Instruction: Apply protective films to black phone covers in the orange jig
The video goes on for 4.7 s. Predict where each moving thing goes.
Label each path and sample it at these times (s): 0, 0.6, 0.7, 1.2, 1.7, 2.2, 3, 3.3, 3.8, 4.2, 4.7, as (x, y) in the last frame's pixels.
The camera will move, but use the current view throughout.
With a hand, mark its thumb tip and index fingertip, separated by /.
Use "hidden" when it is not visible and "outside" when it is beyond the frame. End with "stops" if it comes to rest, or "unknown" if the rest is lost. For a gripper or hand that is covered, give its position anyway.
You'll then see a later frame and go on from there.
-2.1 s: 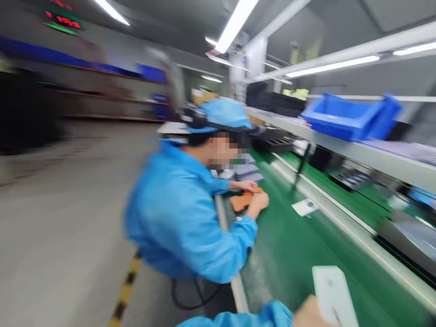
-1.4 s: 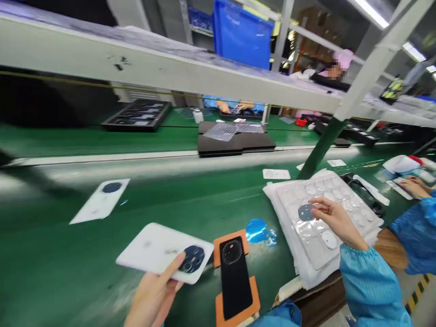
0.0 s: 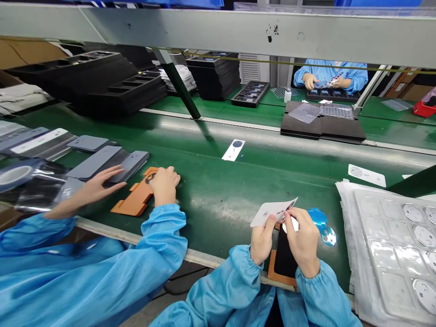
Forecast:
white phone back cover: (274, 213) (279, 210) (271, 206) (292, 241) (291, 242) (289, 243) (311, 248) (305, 247) (306, 234) (282, 245) (322, 161)
white phone back cover: (234, 150) (234, 150) (234, 150) (234, 150) (234, 150) (234, 150) (234, 150) (234, 150) (234, 150) (234, 150) (261, 151)
round blue protective film: (289, 206) (294, 209) (313, 220) stops
round blue protective film: (237, 144) (237, 144) (237, 144) (237, 144) (237, 144) (237, 144) (237, 144) (237, 144) (237, 144) (237, 144) (262, 147)
left hand: (274, 215)/(281, 207) (274, 213)/(279, 207) (268, 208)/(272, 202) (284, 242)/(296, 235) (281, 240)/(289, 229) (281, 248)/(289, 233) (288, 241)/(287, 224) (302, 248)/(302, 246) (292, 234)/(289, 225) (282, 238)/(278, 235) (277, 156)/(263, 150)
right hand: (288, 214)/(285, 213) (302, 215)/(300, 216) (316, 220)/(316, 223) (306, 247)/(296, 232) (302, 242)/(294, 229) (302, 253)/(294, 233) (312, 241)/(308, 234) (323, 234)/(308, 227) (296, 236)/(296, 231) (296, 238)/(292, 237) (299, 187)/(302, 183)

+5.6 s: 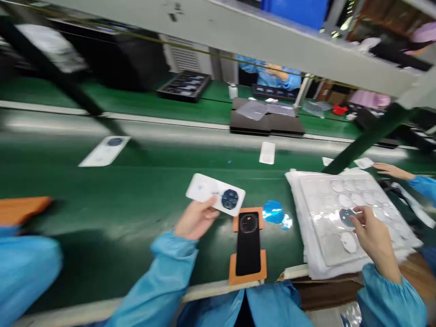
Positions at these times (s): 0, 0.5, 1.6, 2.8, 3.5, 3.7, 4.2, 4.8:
white phone back cover: (216, 194) (177, 217) (218, 221) (247, 240) (248, 243) (248, 245) (249, 243) (282, 219)
round white camera plate: (348, 217) (251, 222) (275, 157) stops
round blue protective film: (230, 199) (202, 223) (240, 209) (272, 211) stops
left hand: (216, 194)/(214, 187) (200, 217)/(203, 214) (227, 222)/(238, 212) (239, 241)/(251, 227) (242, 237)/(246, 227) (240, 239)/(246, 228) (241, 249)/(246, 233) (247, 234)/(244, 224)
right hand: (346, 216)/(348, 211) (249, 231)/(244, 225) (240, 216)/(239, 215) (265, 231)/(258, 221) (263, 235)/(251, 226) (261, 237)/(250, 225) (263, 246)/(252, 230) (275, 229)/(272, 224)

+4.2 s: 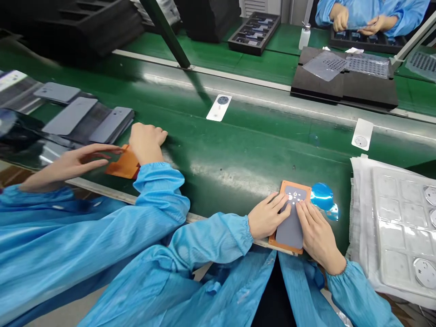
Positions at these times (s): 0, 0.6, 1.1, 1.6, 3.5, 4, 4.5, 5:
white phone back cover: (292, 217) (340, 215) (341, 231) (284, 204) (371, 136) stops
white phone back cover: (219, 107) (219, 107) (219, 107) (219, 107) hidden hidden hidden (233, 178)
round white camera plate: outside outside outside outside outside outside (381, 217) (294, 197)
round blue protective film: (223, 100) (223, 100) (223, 100) (223, 100) hidden hidden hidden (258, 183)
left hand: (283, 219)/(290, 207) (300, 213)/(297, 200) (317, 234)/(323, 237) (298, 220)/(294, 210) unknown
right hand: (305, 226)/(297, 207) (329, 219)/(326, 212) (335, 227)/(335, 222) (305, 220)/(306, 212) (325, 221)/(324, 203) (428, 222)/outside (387, 227)/(383, 214) (296, 193)/(302, 198)

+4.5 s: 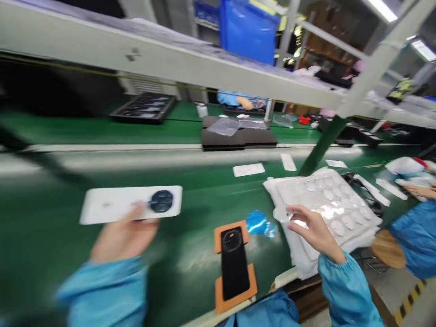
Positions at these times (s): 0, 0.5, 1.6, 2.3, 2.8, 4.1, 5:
white phone back cover: hidden (109, 262) (175, 250) (197, 240) (211, 257) (223, 262) (134, 325)
round white camera plate: (282, 214) (231, 240) (224, 245) (224, 245) hidden hidden hidden
round blue protective film: hidden (173, 248) (226, 224) (236, 219) (257, 222) stops
right hand: (288, 219)/(286, 211) (233, 235)/(240, 235) (224, 232)/(222, 232) (236, 225)/(235, 229) (254, 238)/(247, 229) (249, 262)/(237, 247) (226, 274)/(218, 279)

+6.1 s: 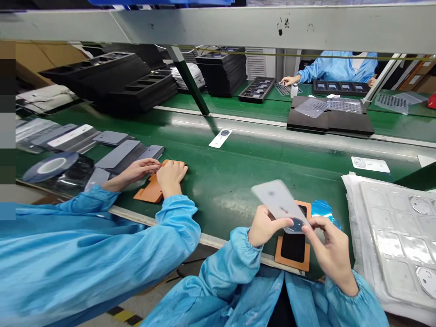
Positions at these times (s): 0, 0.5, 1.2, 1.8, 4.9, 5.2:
white phone back cover: (281, 206) (303, 209) (315, 201) (348, 211) (322, 144) (322, 144)
white phone back cover: (220, 138) (220, 138) (220, 138) (220, 138) (229, 201) (236, 190)
round white camera plate: hidden (303, 220) (309, 213) hidden hidden (311, 149)
round white camera plate: hidden hidden hidden hidden (303, 214) (293, 211)
round blue protective film: (225, 133) (225, 133) (225, 133) (225, 133) (247, 204) (254, 196)
left hand: (293, 222)/(288, 214) (308, 215)/(307, 195) (308, 203)/(302, 178) (304, 216)/(302, 216) (250, 196)/(256, 192) (255, 195)/(254, 189)
right hand: (306, 231)/(306, 227) (307, 217)/(312, 220) (311, 212)/(316, 217) (312, 220)/(315, 223) (306, 212)/(309, 208) (297, 219)/(290, 213)

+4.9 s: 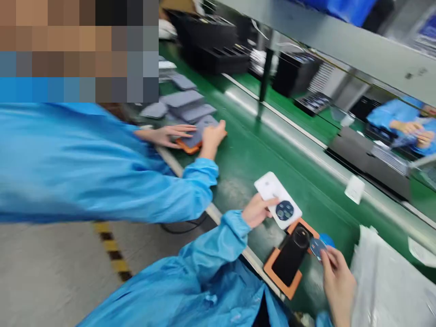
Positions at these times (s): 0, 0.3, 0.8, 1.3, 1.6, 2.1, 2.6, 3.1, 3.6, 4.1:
white phone back cover: (278, 200) (284, 194) (289, 200) (324, 220) (326, 223) (336, 229) (322, 221) (331, 250) (321, 255) (314, 254)
round white camera plate: (318, 248) (309, 238) (308, 237) (319, 240) (319, 240) (319, 240) (319, 240) hidden hidden hidden
round blue protective film: (285, 210) (290, 206) (295, 214) (325, 222) (325, 223) (329, 224) (322, 228) (336, 252) stops
left hand: (281, 201)/(286, 200) (285, 203)/(282, 196) (294, 209)/(287, 201) (312, 221)/(312, 222) (311, 226)/(316, 225) (315, 234)/(322, 223) (307, 220)/(307, 219) (304, 251)/(318, 248) (297, 247)/(305, 245) (291, 250)/(302, 245)
right hand: (321, 247)/(323, 243) (307, 248)/(302, 237) (306, 250)/(302, 241) (317, 228)/(315, 227) (320, 230)/(317, 227) (320, 230)/(318, 227) (326, 237)/(324, 237) (333, 272)/(334, 252) (317, 266)/(313, 248) (311, 265)/(309, 243)

